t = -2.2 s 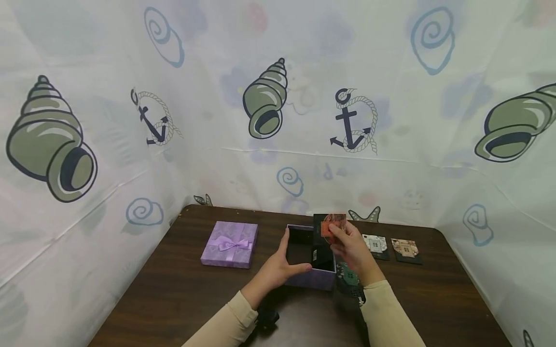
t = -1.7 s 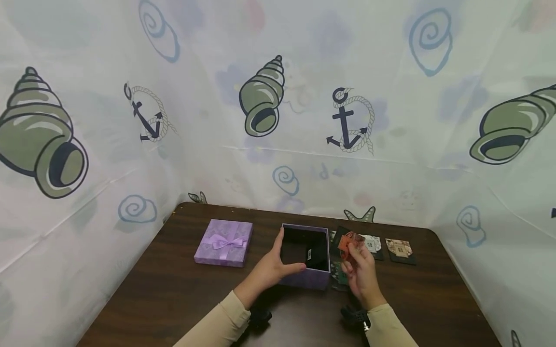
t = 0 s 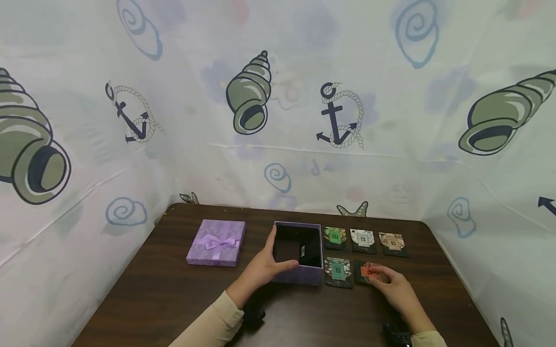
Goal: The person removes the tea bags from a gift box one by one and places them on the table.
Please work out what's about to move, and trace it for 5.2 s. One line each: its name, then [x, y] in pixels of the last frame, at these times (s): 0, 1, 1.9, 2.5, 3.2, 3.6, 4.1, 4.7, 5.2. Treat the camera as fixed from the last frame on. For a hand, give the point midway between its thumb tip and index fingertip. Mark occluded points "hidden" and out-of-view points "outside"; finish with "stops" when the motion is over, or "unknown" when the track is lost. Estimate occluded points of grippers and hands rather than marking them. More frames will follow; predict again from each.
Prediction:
green and black tea bag: [309, 252] [309, 252] [309, 252] [309, 252] [309, 252] [309, 252] [309, 252] [300, 254] [291, 255]
right hand: [359, 271] [361, 272] [350, 263] [313, 250] [290, 242] [290, 245] [301, 254] [297, 254] [289, 243]

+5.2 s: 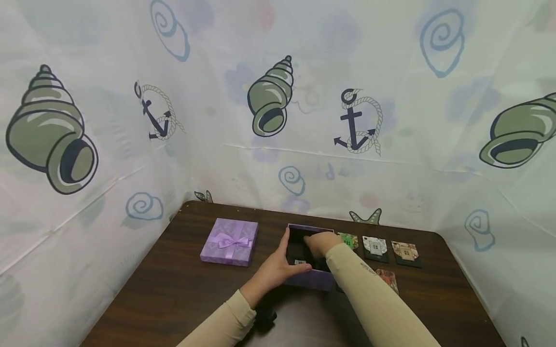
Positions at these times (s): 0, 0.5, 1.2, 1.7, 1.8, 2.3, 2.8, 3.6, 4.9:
green and black tea bag: [305, 258] [298, 254] [298, 252] [297, 254] [297, 253] [299, 249] [313, 247] [332, 245] [415, 286]
right hand: [301, 246] [291, 261] [292, 258] [284, 257] [285, 255] [289, 258] [307, 244] [331, 246] [411, 296]

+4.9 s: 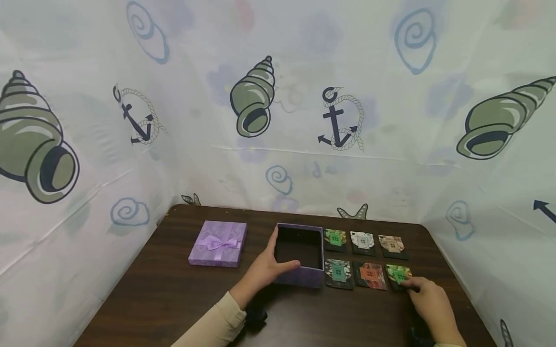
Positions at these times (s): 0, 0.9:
left hand: [280, 243] [260, 212]
right hand: [397, 288] [356, 222]

